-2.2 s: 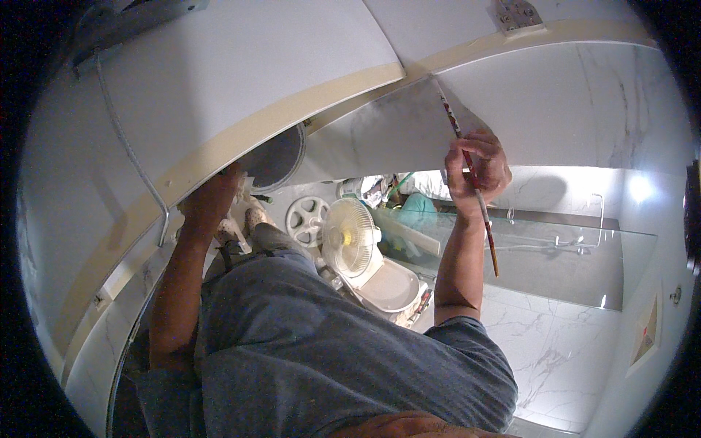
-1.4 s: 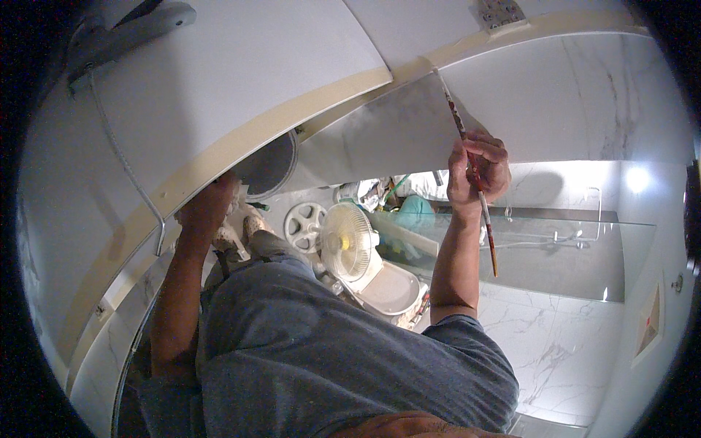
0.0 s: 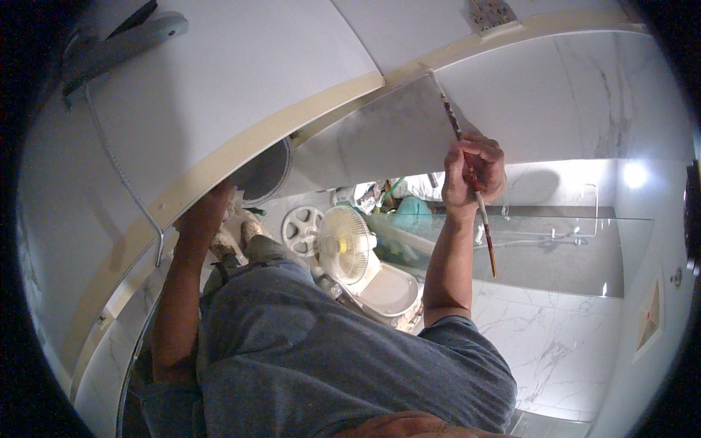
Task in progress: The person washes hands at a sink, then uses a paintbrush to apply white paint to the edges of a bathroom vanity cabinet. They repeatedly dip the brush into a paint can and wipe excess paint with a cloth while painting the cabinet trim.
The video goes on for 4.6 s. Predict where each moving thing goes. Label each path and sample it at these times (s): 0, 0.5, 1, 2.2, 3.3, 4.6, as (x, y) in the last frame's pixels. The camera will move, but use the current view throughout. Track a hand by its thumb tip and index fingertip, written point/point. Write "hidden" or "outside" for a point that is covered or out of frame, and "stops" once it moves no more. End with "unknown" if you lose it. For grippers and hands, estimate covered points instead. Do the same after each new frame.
thin red paintbrush: (470, 170) (476, 169) (479, 168) (508, 160) (505, 166) (488, 170)
right hand: (454, 145)/(467, 146) (463, 143)/(475, 147) (466, 143)/(479, 148) (500, 135)/(511, 139) (493, 140)/(504, 143) (476, 144)/(486, 145)

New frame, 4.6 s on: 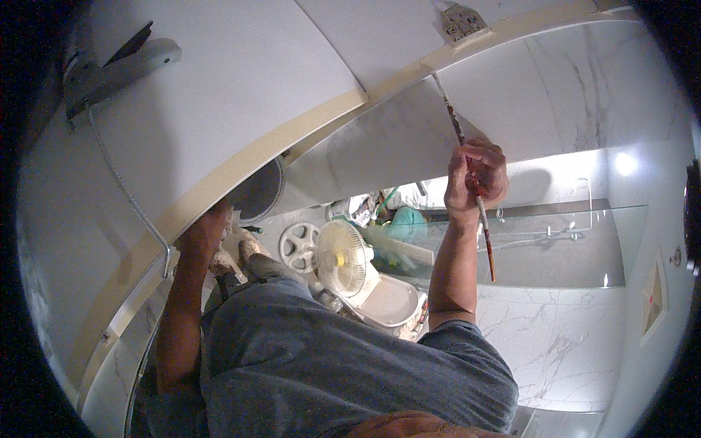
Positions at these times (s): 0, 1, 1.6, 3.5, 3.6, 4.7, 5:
thin red paintbrush: (470, 173) (517, 158) (516, 159) (314, 226) (310, 226) (245, 189) (244, 190)
yellow-labelled paint can: (255, 192) (257, 190) (256, 189) (243, 192) (243, 191) (250, 179) (251, 179)
left hand: (226, 198)/(212, 197) (221, 198)/(212, 200) (223, 199)/(213, 200) (212, 206)/(201, 190) (213, 205)/(201, 190) (225, 195)/(210, 185) (226, 196)/(210, 183)
right hand: (457, 149)/(466, 149) (509, 133)/(518, 133) (506, 138)/(516, 135) (288, 218)/(298, 210) (284, 215)/(294, 208) (244, 195)/(248, 188) (244, 199)/(245, 188)

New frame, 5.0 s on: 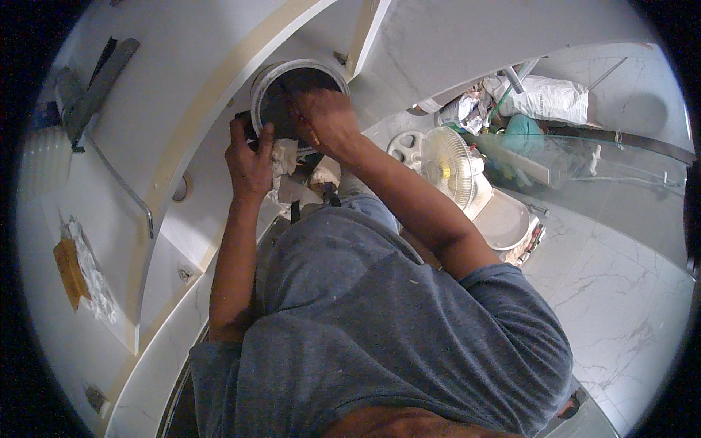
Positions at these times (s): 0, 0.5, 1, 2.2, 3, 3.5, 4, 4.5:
thin red paintbrush: (299, 113) (300, 114) (303, 114) (383, 105) (639, 53) hidden (617, 16) (616, 18)
crumpled white cloth: (284, 162) (286, 162) (286, 161) (285, 158) (301, 159) stops
right hand: (301, 122)/(301, 110) (302, 120)/(302, 111) (303, 122)/(301, 109) (386, 106)/(371, 98) (657, 125)/(658, 108) unknown

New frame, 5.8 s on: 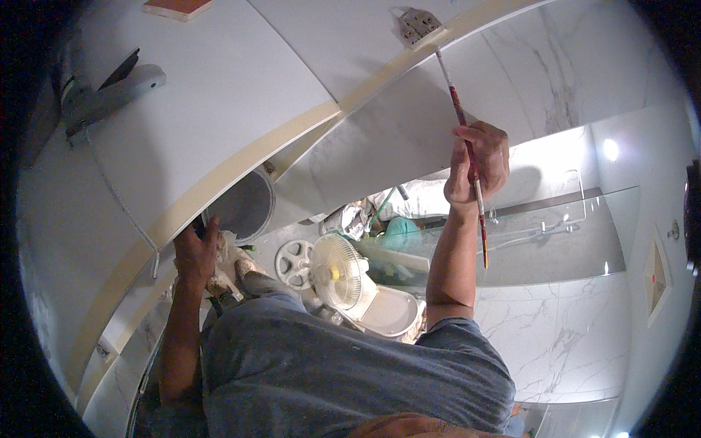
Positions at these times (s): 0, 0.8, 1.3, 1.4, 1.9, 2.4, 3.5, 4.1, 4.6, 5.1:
thin red paintbrush: (470, 153) (468, 157) (460, 159) (459, 160) (463, 161) (455, 161) (447, 164) (439, 171) (436, 176) (439, 179)
right hand: (461, 137)/(463, 130) (458, 144)/(459, 137) (452, 145)/(453, 136) (450, 146)/(451, 138) (450, 148)/(451, 140) (446, 149)/(446, 137) (440, 152)/(439, 143) (428, 155)/(428, 147) (423, 157)/(420, 150) (424, 161)/(422, 152)

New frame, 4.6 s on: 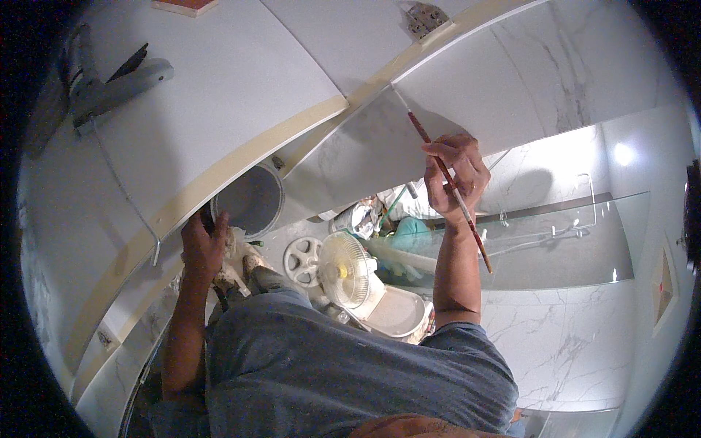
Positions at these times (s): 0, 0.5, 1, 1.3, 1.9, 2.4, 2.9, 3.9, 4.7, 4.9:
thin red paintbrush: (447, 175) (450, 179) (415, 230) (399, 252) (368, 262) (311, 264) (204, 275) (166, 250) (162, 249) (161, 253)
yellow-labelled paint can: (249, 201) (248, 203) (211, 186) (213, 192) stops
crumpled white cloth: (235, 251) (234, 254) (174, 230) (162, 267) (238, 305) (281, 310) (239, 326) (206, 298) (200, 295) (198, 297)
left hand: (216, 213)/(205, 200) (221, 215)/(208, 205) (166, 197)/(169, 199) (133, 228)/(150, 233) (222, 261)/(222, 245) (261, 252)/(232, 191) (182, 287)/(156, 214) (145, 251)/(151, 204) (137, 247)/(142, 202) (136, 247)/(139, 203)
right hand: (434, 156)/(431, 148) (435, 159)/(433, 150) (401, 223)/(401, 215) (386, 249)/(386, 240) (367, 282)/(355, 250) (336, 278)/(365, 252) (391, 91)/(441, 41) (411, 107)/(440, 43) (399, 117)/(419, 54) (395, 122)/(410, 60)

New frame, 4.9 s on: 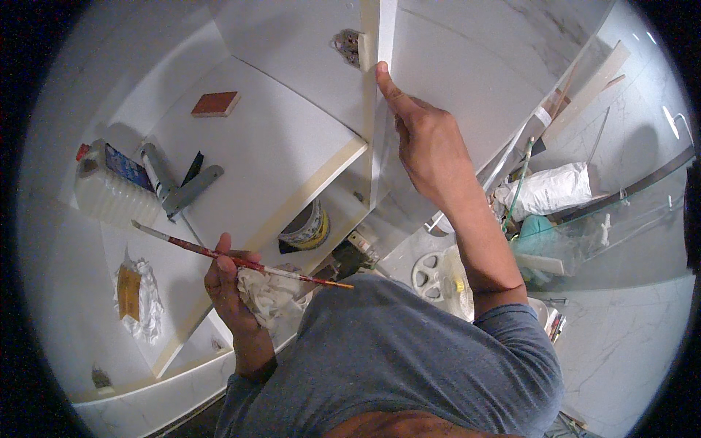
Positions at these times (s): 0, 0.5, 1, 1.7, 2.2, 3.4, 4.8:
thin red paintbrush: (240, 263) (242, 264) (246, 240) (204, 198) (214, 230) (484, 118) (550, 28)
crumpled white cloth: (267, 293) (270, 296) (276, 280) (279, 227) (272, 260) (336, 312) (347, 294)
left hand: (218, 258)/(226, 234) (221, 260)/(226, 234) (242, 239)/(253, 220) (221, 206)/(244, 200) (218, 231)/(247, 231) (315, 270)/(334, 261) (319, 268)/(351, 261)
right hand: (407, 126)/(383, 67) (403, 142)/(380, 94) (402, 192)/(373, 156) (320, 276)/(300, 246) (314, 297)/(307, 291) (465, 142)/(475, 121) outside

